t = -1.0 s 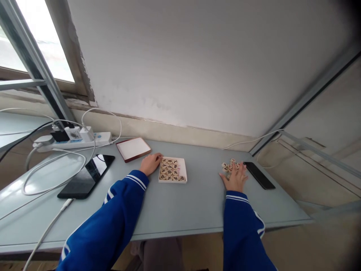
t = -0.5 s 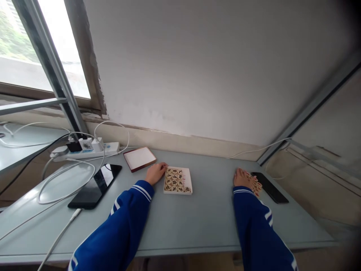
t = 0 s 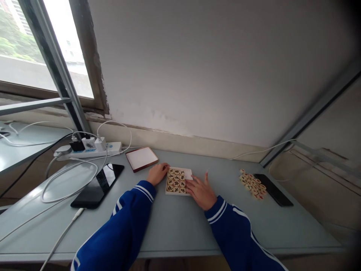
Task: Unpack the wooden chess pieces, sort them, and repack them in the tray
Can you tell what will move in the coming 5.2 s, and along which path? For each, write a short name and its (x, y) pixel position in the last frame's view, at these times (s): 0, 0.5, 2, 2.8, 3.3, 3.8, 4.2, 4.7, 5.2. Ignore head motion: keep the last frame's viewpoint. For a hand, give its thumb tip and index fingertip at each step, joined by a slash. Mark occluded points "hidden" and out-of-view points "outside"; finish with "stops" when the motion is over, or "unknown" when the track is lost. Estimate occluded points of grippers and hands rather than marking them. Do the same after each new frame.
round wooden chess piece: hidden (184, 180) (208, 182) (241, 177) hidden hidden hidden hidden hidden
round wooden chess piece: hidden hidden hidden hidden (183, 177) (188, 175) (191, 171) hidden hidden
right hand: (188, 189)/(183, 184) (186, 183)/(181, 178) (208, 180)/(208, 181) (243, 182)/(238, 170) (186, 180)/(181, 175) (188, 177)/(187, 174) (192, 172)/(190, 170) (204, 172)/(204, 164) unknown

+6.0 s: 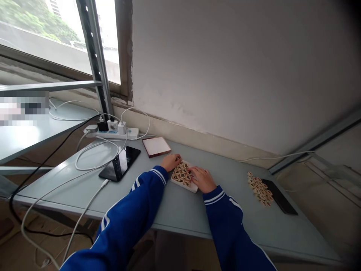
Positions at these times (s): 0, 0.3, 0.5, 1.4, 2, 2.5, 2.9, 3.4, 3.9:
round wooden chess piece: (190, 172) (192, 172) (218, 171) hidden hidden hidden hidden hidden hidden
round wooden chess piece: hidden hidden hidden (198, 173) (198, 173) (244, 183) hidden hidden hidden
right hand: (193, 178)/(187, 172) (195, 174)/(193, 170) (218, 172)/(219, 170) (198, 178)/(195, 174) (198, 175)/(200, 169) (249, 188)/(250, 188) (241, 186)/(238, 182) (215, 181)/(211, 176) (188, 187)/(189, 186)

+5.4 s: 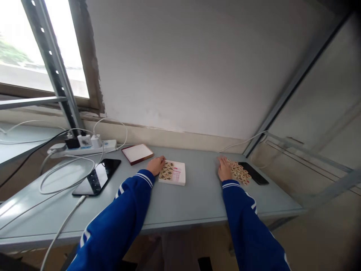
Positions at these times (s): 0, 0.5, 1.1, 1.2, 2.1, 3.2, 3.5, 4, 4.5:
round wooden chess piece: hidden (171, 165) (205, 164) (215, 166) hidden hidden hidden hidden hidden
round wooden chess piece: hidden hidden hidden hidden (170, 171) (180, 165) (200, 169) hidden hidden
right hand: (221, 166)/(216, 157) (173, 167)/(169, 164) (208, 165)/(206, 162) (218, 166)/(216, 165) (172, 172)/(169, 170) (181, 166)/(179, 164) (199, 168)/(198, 162) (200, 161)/(200, 156) (203, 156)/(204, 149)

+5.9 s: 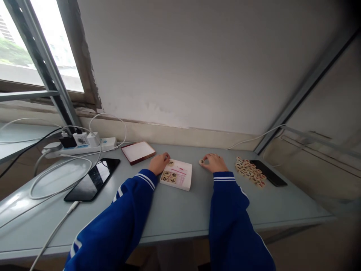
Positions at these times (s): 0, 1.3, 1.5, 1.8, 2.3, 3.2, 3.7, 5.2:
round wooden chess piece: (171, 163) (171, 164) (171, 164) (173, 165) (216, 157) hidden hidden hidden
right hand: (203, 163)/(205, 162) (176, 168)/(172, 162) (174, 169)/(170, 162) (173, 170)/(173, 164) (217, 158)/(218, 157) (193, 158)/(189, 155) (178, 177)/(172, 171) (186, 162)/(182, 159)

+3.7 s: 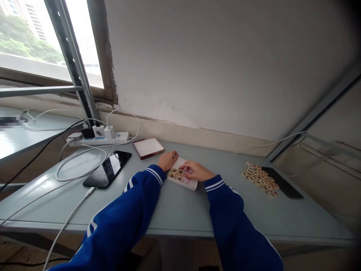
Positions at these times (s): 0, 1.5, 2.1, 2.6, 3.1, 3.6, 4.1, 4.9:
round wooden chess piece: hidden (174, 171) (176, 170) (218, 159) (235, 161) hidden hidden hidden
round wooden chess piece: hidden hidden hidden (178, 179) (178, 179) (178, 179) (179, 177) (263, 189)
right hand: (185, 175)/(179, 169) (194, 161)/(190, 158) (177, 174)/(173, 169) (219, 159)/(221, 157) (236, 160)/(236, 167) (194, 167)/(192, 163) (182, 181)/(179, 176) (265, 190)/(266, 189)

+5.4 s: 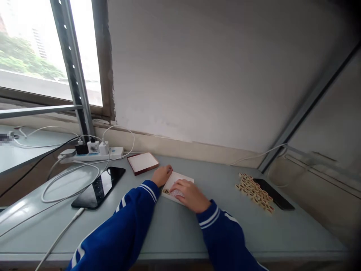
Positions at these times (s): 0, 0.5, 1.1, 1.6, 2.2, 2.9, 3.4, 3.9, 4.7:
folded red-printed chessboard sheet: (177, 191) (177, 191) (177, 191) (177, 191) (179, 186) (219, 187) (218, 189) (182, 181) (179, 181)
round wooden chess piece: (166, 191) (175, 181) (237, 169) hidden hidden hidden hidden hidden hidden
left hand: (172, 170)/(171, 172) (173, 170)/(172, 171) (174, 171)/(173, 171) (173, 175)/(174, 173) (171, 171)/(172, 165) (172, 165)/(169, 162) (173, 163)/(170, 165) (184, 172)/(183, 170) (176, 179)/(179, 170)
right hand: (178, 197)/(172, 194) (175, 184)/(174, 179) (237, 171)/(232, 169) (178, 189)/(177, 178) (178, 190)/(176, 182) (210, 179)/(210, 170) (211, 183)/(212, 182) (186, 171)/(185, 169) (186, 177)/(184, 173)

